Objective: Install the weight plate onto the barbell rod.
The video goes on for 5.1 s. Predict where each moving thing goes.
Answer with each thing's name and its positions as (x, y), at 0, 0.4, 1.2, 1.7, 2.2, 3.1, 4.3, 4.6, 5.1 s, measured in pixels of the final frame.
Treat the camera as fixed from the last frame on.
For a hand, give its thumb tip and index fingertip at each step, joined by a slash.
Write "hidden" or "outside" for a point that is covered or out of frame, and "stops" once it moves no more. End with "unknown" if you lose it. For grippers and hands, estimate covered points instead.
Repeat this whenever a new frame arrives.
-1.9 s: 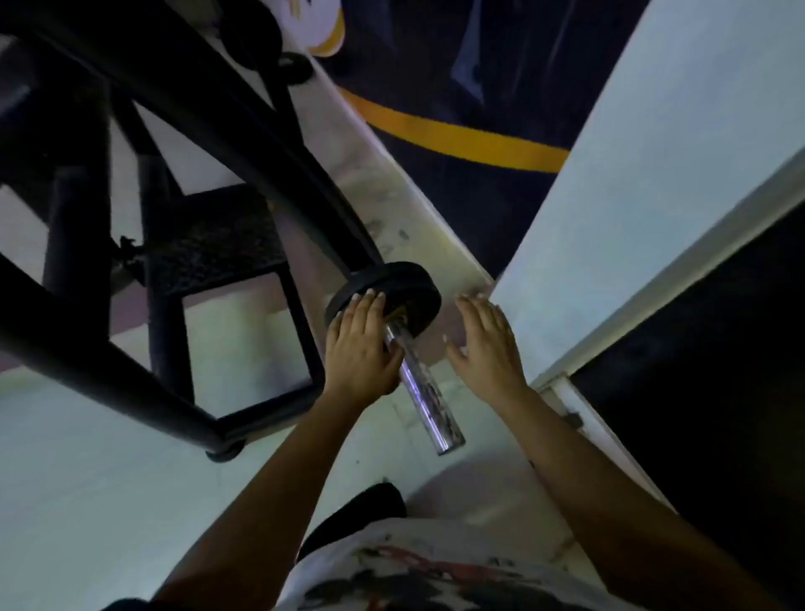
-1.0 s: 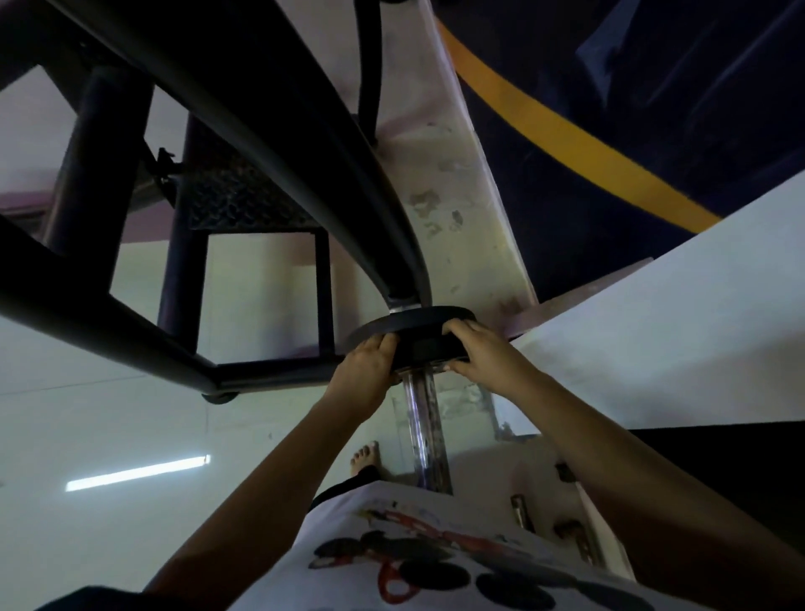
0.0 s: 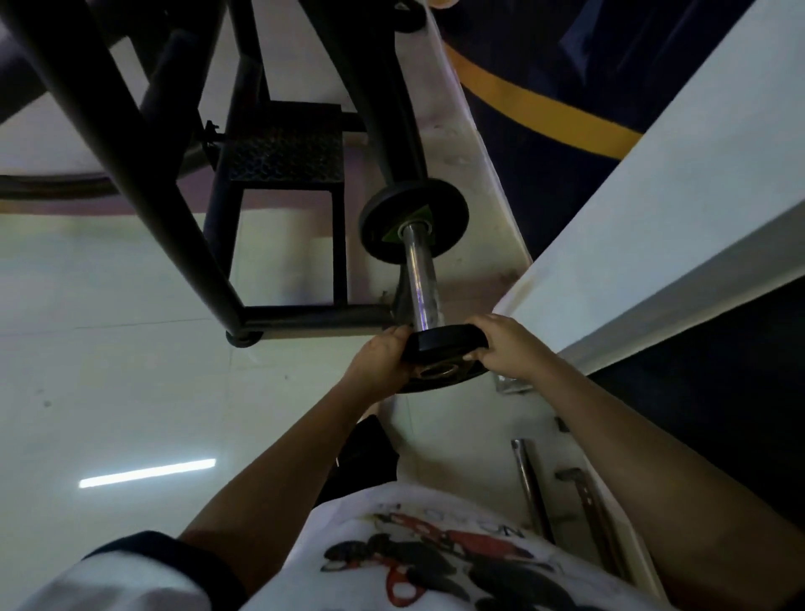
black weight plate with yellow triangle: (440, 358) (351, 439) hidden outside outside outside outside stops
left hand: (419, 363)/(419, 332) (312, 462)/(309, 413) unknown
right hand: (468, 354)/(460, 331) (380, 439)/(370, 398) unknown

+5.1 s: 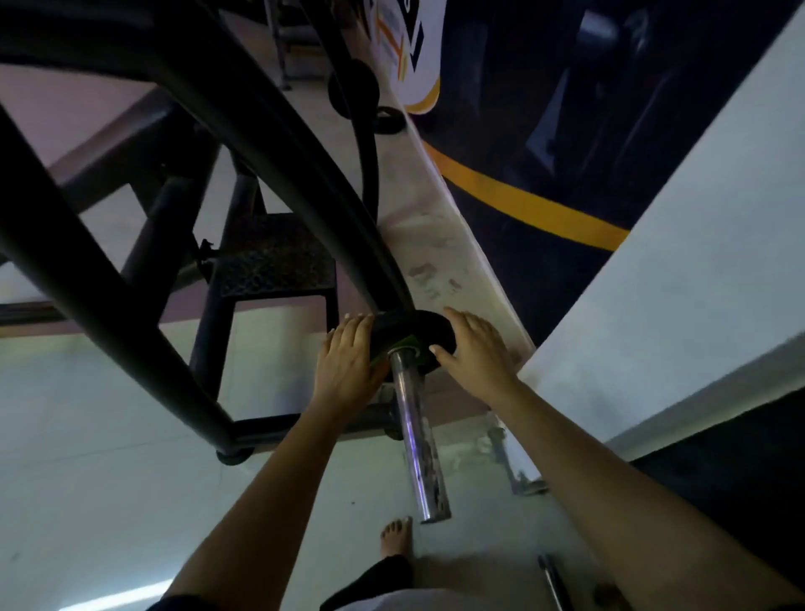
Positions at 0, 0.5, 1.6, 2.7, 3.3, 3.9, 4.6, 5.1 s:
black weight plate with green triangle: (406, 343) (400, 343) outside hidden hidden outside hidden hidden
left hand: (387, 351)/(369, 315) (375, 344)/(375, 329) outside unknown
right hand: (433, 343)/(445, 304) (424, 335)/(419, 317) outside unknown

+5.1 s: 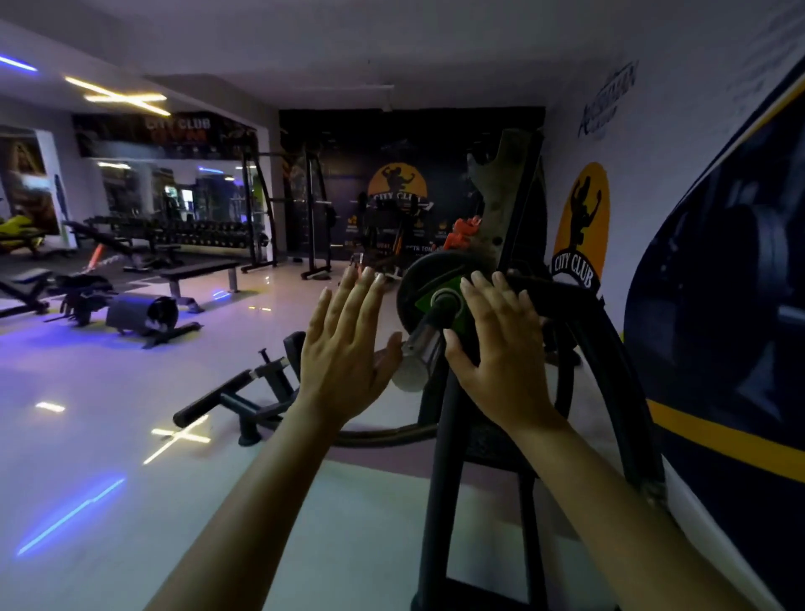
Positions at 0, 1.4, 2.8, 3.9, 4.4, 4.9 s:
left hand: (397, 328)/(373, 275) outside (72, 377)/(68, 373) (147, 306)/(151, 306) (218, 290)/(223, 290) (275, 280)/(281, 281)
right hand: (452, 324)/(468, 277) outside (100, 370)/(110, 369) (162, 308)/(172, 308) (228, 293)/(236, 294) (281, 283)/(288, 286)

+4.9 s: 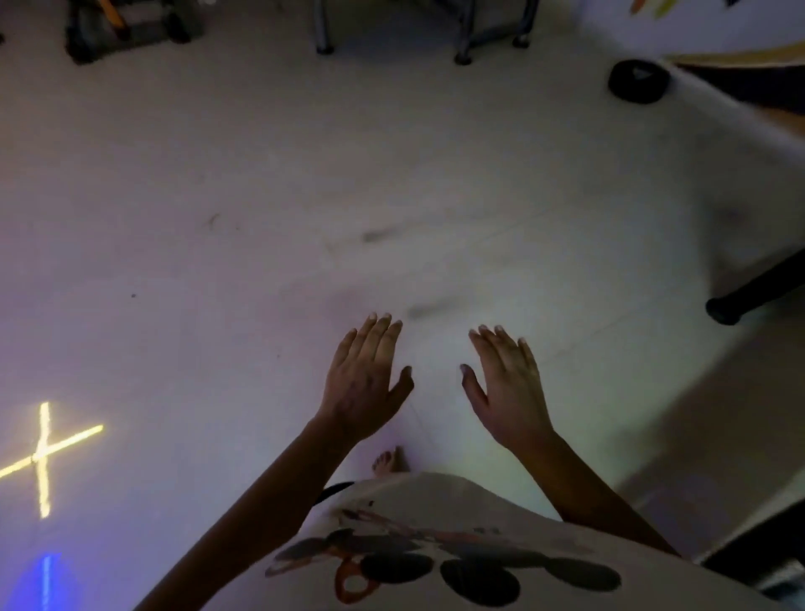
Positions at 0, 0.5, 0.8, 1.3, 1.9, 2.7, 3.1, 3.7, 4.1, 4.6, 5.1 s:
left hand: (407, 367)/(393, 330) (470, 163)/(471, 139) (510, 77)/(508, 67) outside outside outside outside outside outside outside outside
right hand: (466, 365)/(474, 341) (513, 169)/(523, 164) (547, 86)/(556, 87) (590, 9)/(601, 14) outside outside outside outside outside outside outside

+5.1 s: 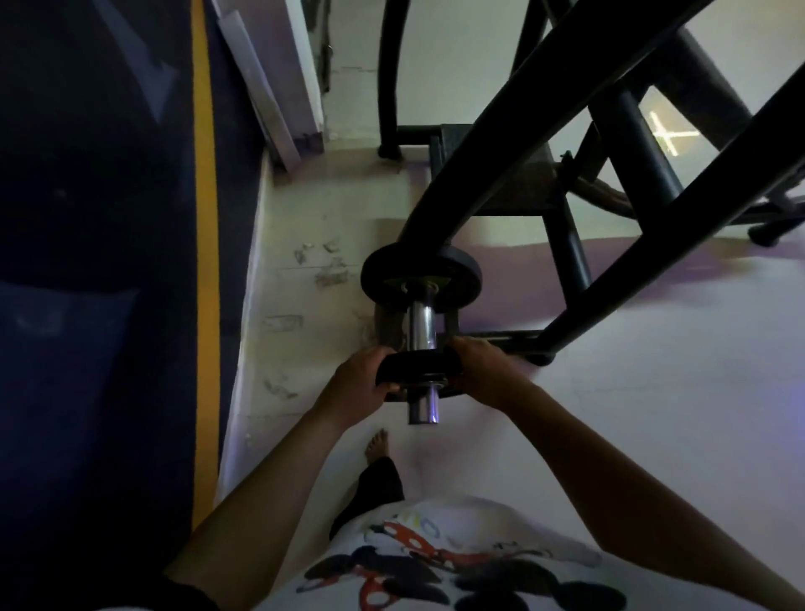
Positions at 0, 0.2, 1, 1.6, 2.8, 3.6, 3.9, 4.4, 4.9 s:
black weight plate with yellow triangle: (420, 373) (424, 420) outside outside outside outside outside stops
left hand: (390, 383)/(391, 354) (401, 445)/(402, 411) outside unknown
right hand: (446, 370)/(444, 349) (458, 435)/(453, 408) outside unknown

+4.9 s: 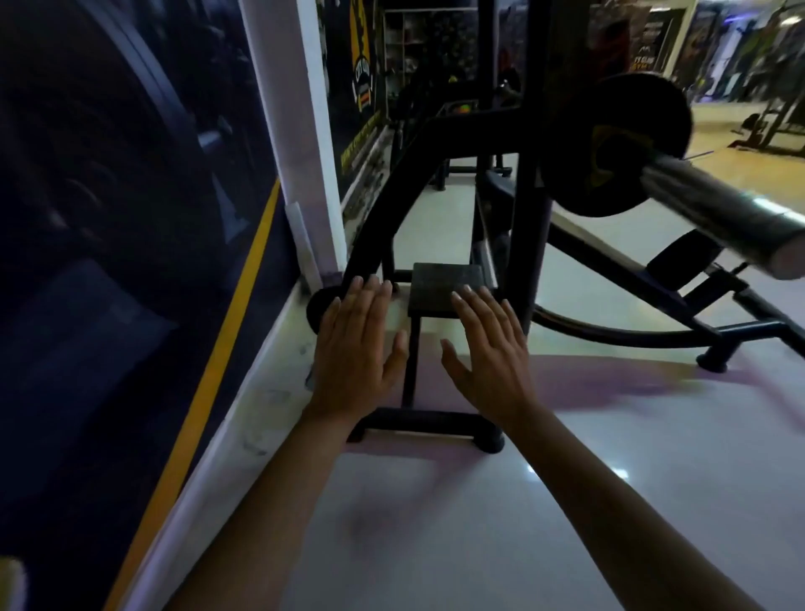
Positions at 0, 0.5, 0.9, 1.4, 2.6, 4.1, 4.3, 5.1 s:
black weight plate with green triangle: (327, 310) (327, 310) (347, 310) (337, 325) (549, 430) (677, 168) (653, 158) (658, 139)
left hand: (398, 326)/(385, 281) (333, 294)/(324, 271) (334, 306)/(335, 285) (316, 319)/(324, 311) (536, 406)/(535, 359) (659, 118)/(653, 78) (639, 118)/(628, 78) (658, 105)/(644, 61)
right hand: (442, 334)/(457, 290) (362, 294)/(373, 273) (361, 307)/(365, 297) (348, 317)/(352, 311) (599, 426)/(596, 374) (725, 125)/(755, 68) (680, 125)/(719, 70) (678, 116)/(710, 67)

